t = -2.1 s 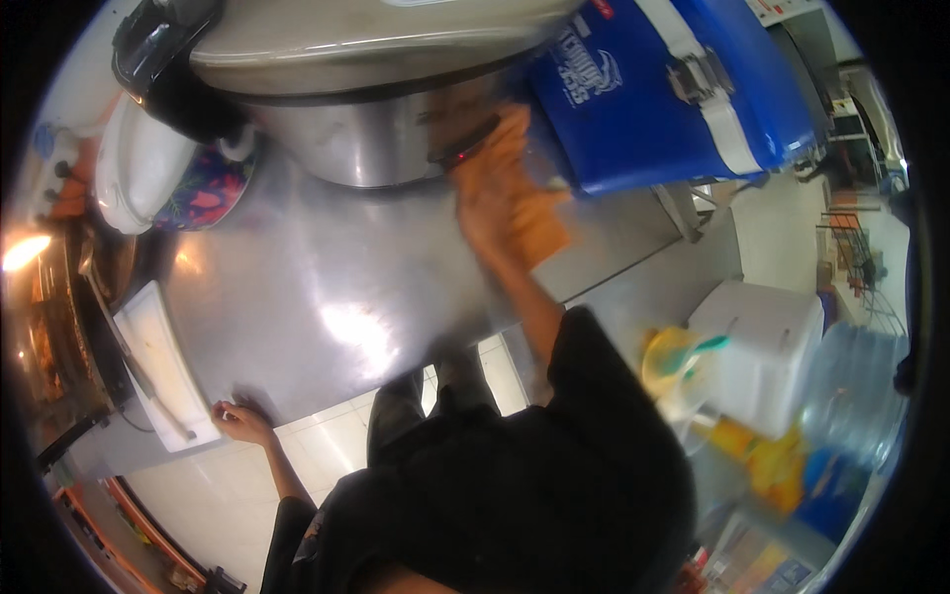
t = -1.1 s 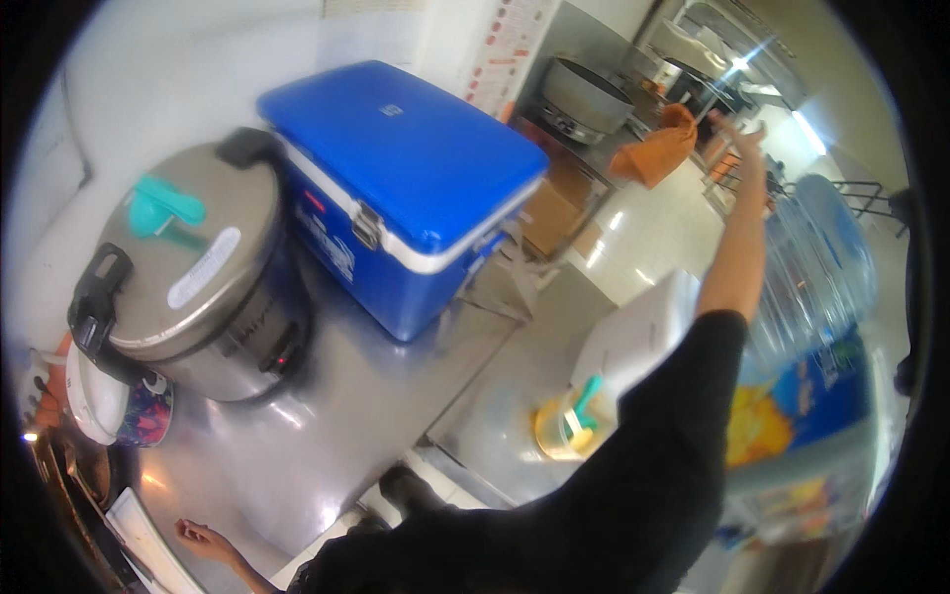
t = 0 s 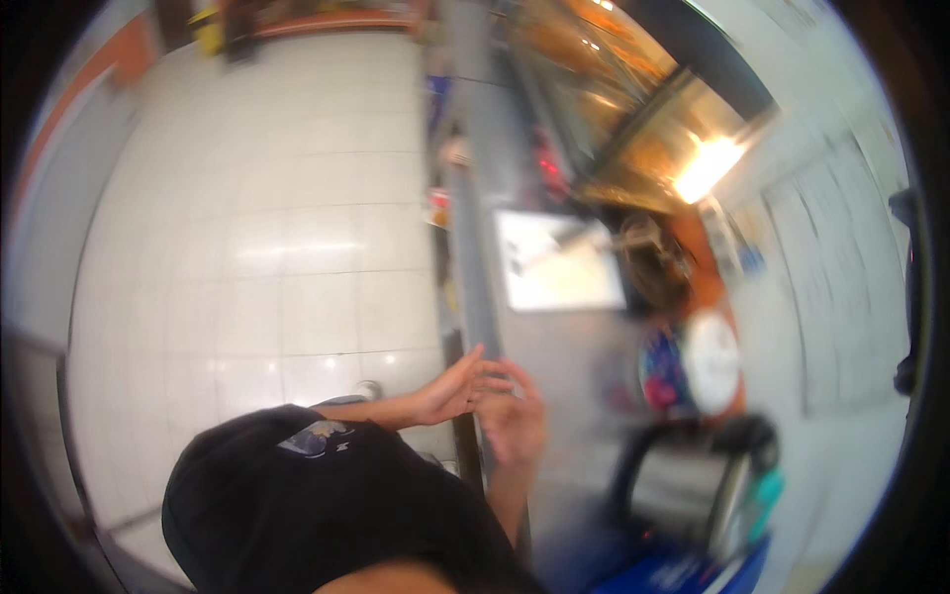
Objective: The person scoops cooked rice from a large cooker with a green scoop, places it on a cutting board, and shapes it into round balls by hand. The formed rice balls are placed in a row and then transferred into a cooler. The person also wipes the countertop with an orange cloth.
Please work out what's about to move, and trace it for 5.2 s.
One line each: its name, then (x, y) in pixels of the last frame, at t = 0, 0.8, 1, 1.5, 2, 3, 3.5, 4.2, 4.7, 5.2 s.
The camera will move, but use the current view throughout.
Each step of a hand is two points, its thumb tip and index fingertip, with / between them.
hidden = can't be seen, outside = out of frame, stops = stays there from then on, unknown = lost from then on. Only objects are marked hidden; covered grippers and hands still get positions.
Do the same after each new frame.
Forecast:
orange cloth with dark stains: hidden hidden hidden outside outside outside outside outside outside (328, 42)
left hand: (476, 351)/(501, 365) (256, 337)/(262, 346) (273, 291)/(280, 299) (270, 134)/(269, 140) (306, 77)/(305, 83) (343, 3)/(343, 5) outside outside (370, 8)/(359, 19) (382, 53)/(377, 64)
right hand: (528, 388)/(499, 361) (341, 80)/(333, 87) (318, 69)/(311, 75) (403, 147)/(408, 157) (385, 63)/(384, 74) outside outside outside (326, 8)/(333, 13) (314, 56)/(318, 66)

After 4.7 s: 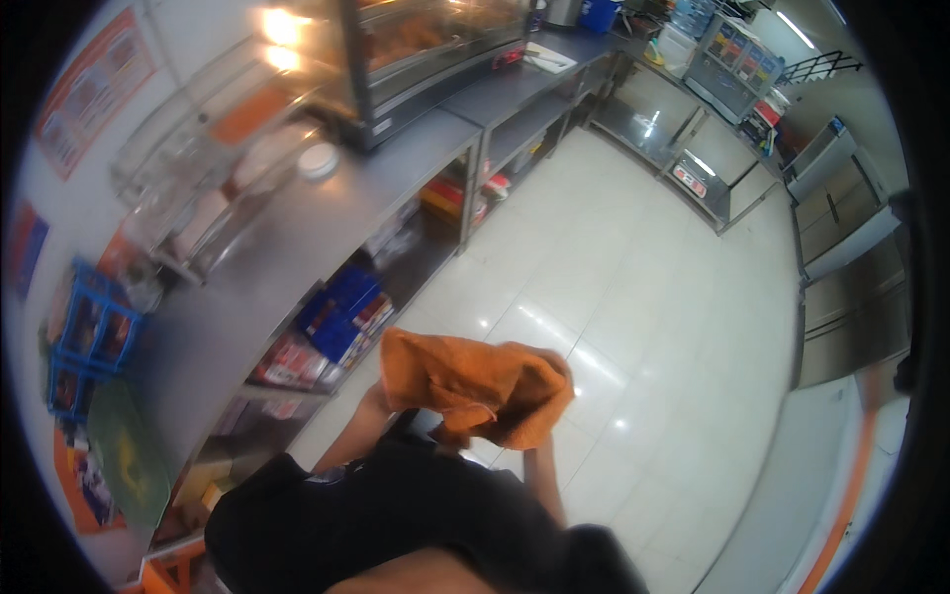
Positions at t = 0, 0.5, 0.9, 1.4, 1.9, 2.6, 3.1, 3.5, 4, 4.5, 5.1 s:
orange cloth with dark stains: (475, 386) (621, 191) (676, 127) (551, 17) (577, 68) (558, 63) (586, 38) (579, 45) (583, 47) (591, 33) (557, 54)
left hand: (423, 350)/(452, 355) (543, 176)/(546, 185) (552, 131)/(548, 132) (577, 114)/(578, 123) (596, 89)/(599, 98) (602, 74)/(605, 82) (582, 74)/(588, 76) (584, 65)/(590, 67) (579, 67)/(578, 70) stops
right hand: (542, 376)/(533, 352) (629, 212)/(623, 207) (651, 137)/(648, 138) (544, 22)/(542, 22) (582, 80)/(576, 78) (564, 71)/(557, 64) (578, 48)/(578, 45) (578, 53)/(574, 52) (584, 53)/(580, 51) (599, 45)/(593, 41) (564, 58)/(555, 53)

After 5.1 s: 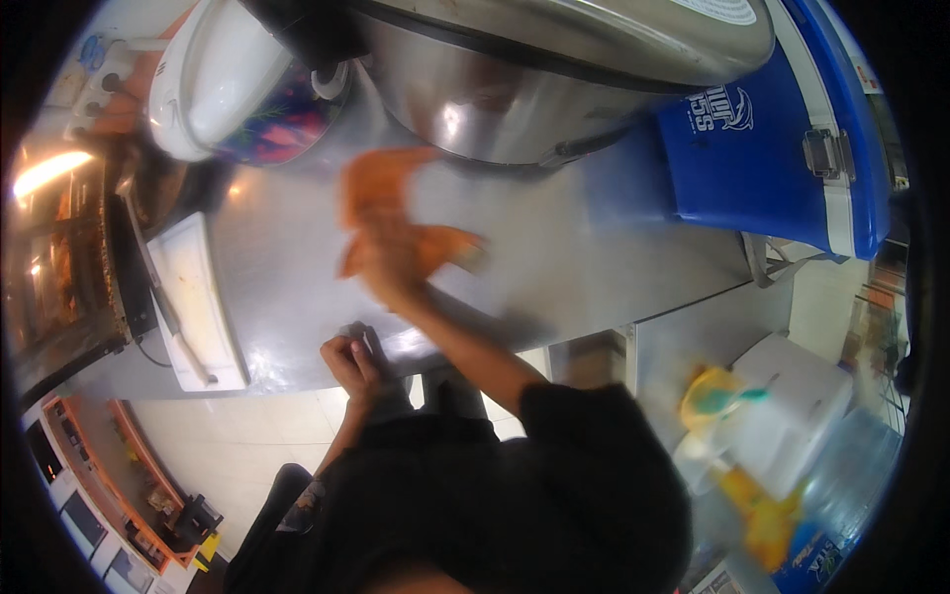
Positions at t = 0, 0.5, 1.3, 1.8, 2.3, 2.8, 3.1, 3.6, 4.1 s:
orange cloth with dark stains: (395, 212) (662, 263) (594, 358) (474, 520) (565, 568) outside (584, 593) (619, 581) (615, 555)
left hand: (354, 342)/(351, 339) (361, 338)/(365, 339) (250, 401)/(259, 401) (505, 511)/(509, 503) (568, 592)/(575, 588) outside outside (651, 572)/(662, 568) (596, 561)/(609, 553)
right hand: (368, 260)/(368, 223) (642, 236)/(660, 222) (591, 353)/(600, 341) (507, 533)/(504, 494) (553, 556)/(564, 551) (550, 586)/(555, 593) outside (626, 588)/(634, 585) (615, 559)/(627, 550)

